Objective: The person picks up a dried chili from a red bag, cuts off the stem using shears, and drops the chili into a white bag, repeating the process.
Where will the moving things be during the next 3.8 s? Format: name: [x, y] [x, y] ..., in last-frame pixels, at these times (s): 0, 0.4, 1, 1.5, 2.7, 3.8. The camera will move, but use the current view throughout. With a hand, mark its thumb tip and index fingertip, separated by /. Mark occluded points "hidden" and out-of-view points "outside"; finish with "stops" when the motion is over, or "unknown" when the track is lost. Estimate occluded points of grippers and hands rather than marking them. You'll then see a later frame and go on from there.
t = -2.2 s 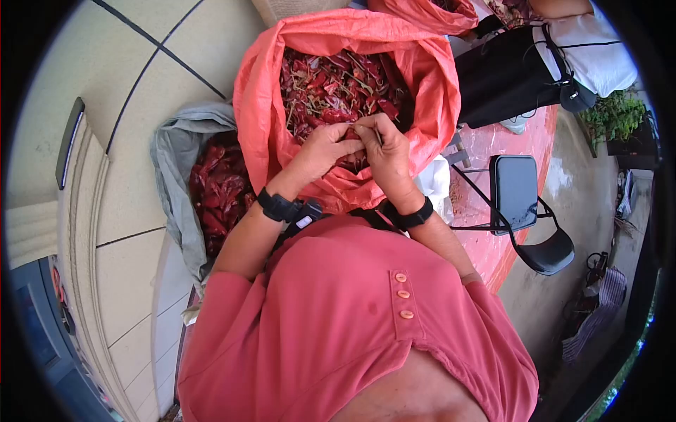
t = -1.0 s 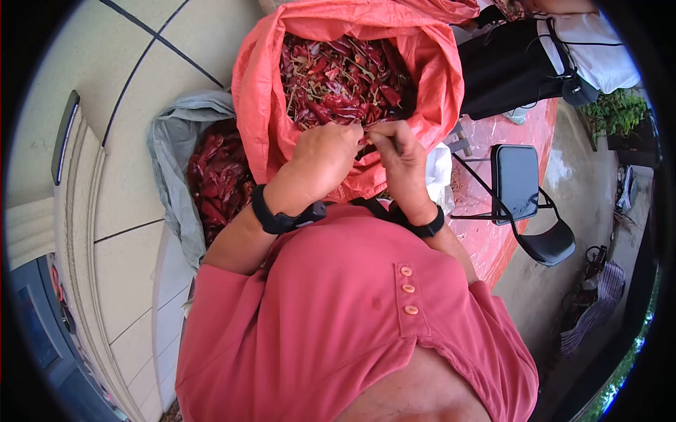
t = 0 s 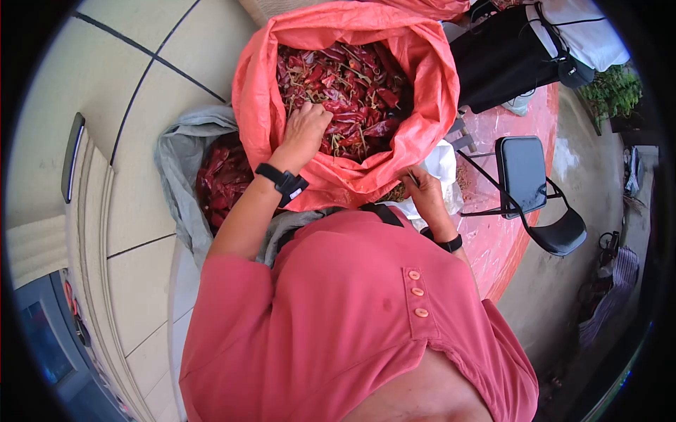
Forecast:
small metal shears: [414, 178] [418, 180] [402, 146] [403, 144] [404, 158] [417, 193]
dried red chili: [336, 107] [335, 110] [362, 133] [365, 134] [366, 155] hidden
left hand: [319, 125]/[329, 116] [317, 129]/[321, 120] [351, 138]/[358, 121] [349, 138]/[357, 122] [364, 161]/[362, 141] [349, 143]/[349, 134]
right hand: [403, 178]/[400, 175] [405, 178]/[401, 173] [375, 143]/[378, 136] [375, 142]/[379, 135] [383, 156]/[383, 151] [408, 192]/[409, 187]

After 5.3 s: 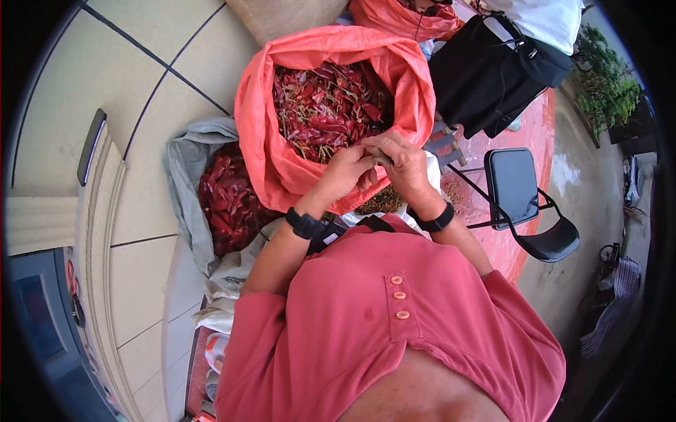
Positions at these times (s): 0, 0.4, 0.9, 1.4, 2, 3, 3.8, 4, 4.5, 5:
small metal shears: [384, 158] [412, 137] [390, 138] [365, 139] [369, 159] [374, 151] [361, 151] [358, 155] [352, 159] [346, 164]
dried red chili: [369, 158] [392, 170] [364, 140] [342, 134] [348, 155] [358, 145] [348, 146] [346, 150] [331, 185] [335, 164]
left hand: [377, 157]/[379, 166] [399, 176]/[398, 178] [364, 144]/[370, 124] [342, 136]/[342, 132] [348, 160]/[348, 156] [358, 147]/[361, 148] [348, 148]/[352, 152] [345, 151]/[351, 153] [326, 185]/[340, 190] [339, 171]/[346, 171]
right hand: [374, 150]/[368, 140] [397, 129]/[387, 133] [403, 194]/[410, 190] [358, 154]/[359, 131] [362, 176]/[360, 152] [365, 159]/[371, 150] [353, 156]/[363, 150] [348, 160]/[358, 150] [339, 188]/[339, 185] [337, 168]/[345, 162]

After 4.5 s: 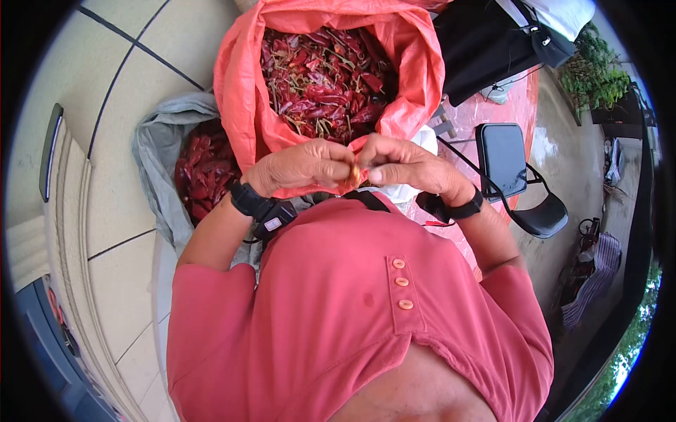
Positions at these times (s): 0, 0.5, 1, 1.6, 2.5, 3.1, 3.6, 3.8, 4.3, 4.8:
small metal shears: [371, 138] [365, 143] [409, 171] [394, 179] [413, 117] [394, 132] [395, 133] [396, 127] [421, 158] [406, 167]
dried red chili: [354, 172] [349, 143] [207, 145] hidden hidden hidden hidden hidden hidden hidden
dried red chili: hidden [366, 112] [366, 112] [366, 112] [356, 114] [362, 130] [365, 143] [366, 150] [283, 153] hidden
left hand: [348, 172]/[362, 176] [356, 152]/[361, 151] [208, 145]/[206, 144] [355, 123]/[354, 113] [336, 121]/[335, 114] [376, 147]/[371, 107] [377, 152]/[368, 159] [377, 160]/[365, 160] [295, 159]/[287, 144] [318, 132]/[316, 115]
right hand: [369, 177]/[365, 171] [355, 149]/[362, 141] [398, 174]/[408, 171] [385, 184]/[394, 172] [392, 115]/[390, 103] [371, 129]/[370, 123] [370, 132]/[371, 131] [376, 128]/[373, 134] [406, 153]/[404, 156] [394, 168]/[391, 166]

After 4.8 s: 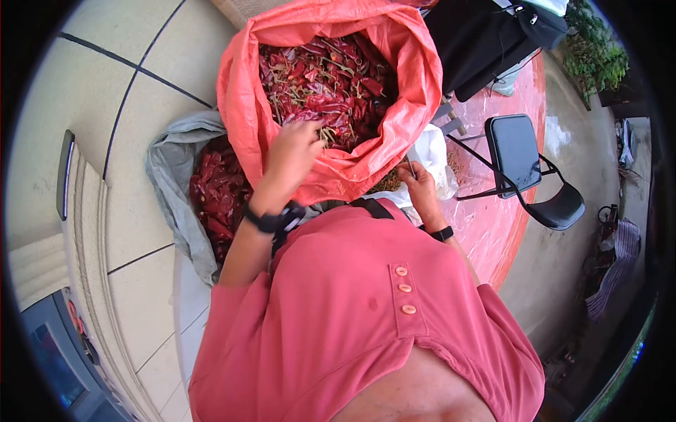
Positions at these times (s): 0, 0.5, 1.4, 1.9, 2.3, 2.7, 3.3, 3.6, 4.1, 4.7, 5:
small metal shears: [412, 169] [416, 166] [425, 170] [408, 171] [411, 168] [414, 127] [401, 135] [398, 135] [399, 116] [396, 134] [394, 143]
dried red chili: hidden hidden hidden hidden hidden [361, 117] [366, 137] [369, 140] [376, 140] [353, 130] [356, 131]
left hand: [319, 141]/[316, 125] [340, 117]/[338, 116] [333, 107]/[334, 103] [336, 118]/[339, 111] [339, 124]/[337, 119] [356, 116]/[355, 109] [377, 147]/[377, 145] [383, 146]/[379, 155] [379, 150]/[384, 143] [349, 136]/[354, 130] [355, 137]/[352, 129]
right hand: [401, 170]/[398, 168] [403, 166]/[401, 165] [412, 169]/[414, 159] [398, 170]/[397, 166] [398, 167]/[397, 163] [396, 130]/[390, 126] [379, 131]/[375, 125] [376, 130]/[376, 130] [381, 115]/[377, 117] [409, 164]/[409, 166] [391, 153]/[391, 142]

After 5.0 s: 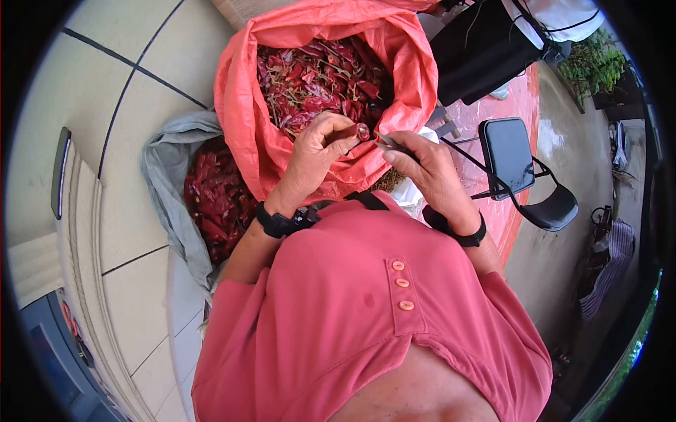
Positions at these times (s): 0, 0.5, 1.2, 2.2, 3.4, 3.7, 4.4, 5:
small metal shears: [392, 145] [380, 147] [380, 138] [386, 156] [372, 142] [376, 141] hidden hidden
dried red chili: [354, 132] [347, 141] [343, 130] [352, 129] [350, 134] [354, 136] [229, 147] hidden
left hand: [353, 138]/[350, 130] [345, 148]/[347, 134] [347, 134]/[341, 130] [352, 139]/[355, 137] [353, 134]/[355, 132] [359, 140]/[361, 137] [240, 147]/[234, 143] [320, 114]/[322, 103]
right hand: [389, 154]/[389, 143] [375, 156]/[378, 150] [374, 148]/[380, 136] [373, 134]/[364, 147] [366, 149]/[370, 144] [364, 145]/[367, 139] [393, 177]/[406, 168] [388, 178]/[393, 165]

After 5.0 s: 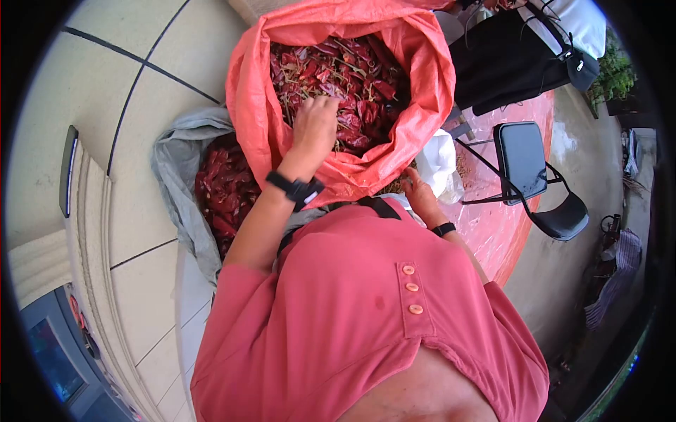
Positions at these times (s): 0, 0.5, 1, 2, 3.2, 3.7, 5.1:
small metal shears: hidden hidden [437, 148] [411, 137] [390, 149] [430, 126] [421, 131]
dried red chili: hidden hidden [345, 94] [379, 143] [364, 155] [348, 135] hidden
left hand: [335, 115]/[337, 104] [330, 98]/[330, 92] [335, 102]/[340, 92] [387, 144]/[379, 152] [373, 132]/[383, 143] [344, 134]/[353, 133] [363, 134]/[362, 125]
right hand: [402, 181]/[407, 168] [405, 190]/[410, 179] [419, 149]/[412, 141] [388, 132]/[391, 132] [374, 137]/[379, 131] [408, 125]/[408, 127] [403, 134]/[400, 132]

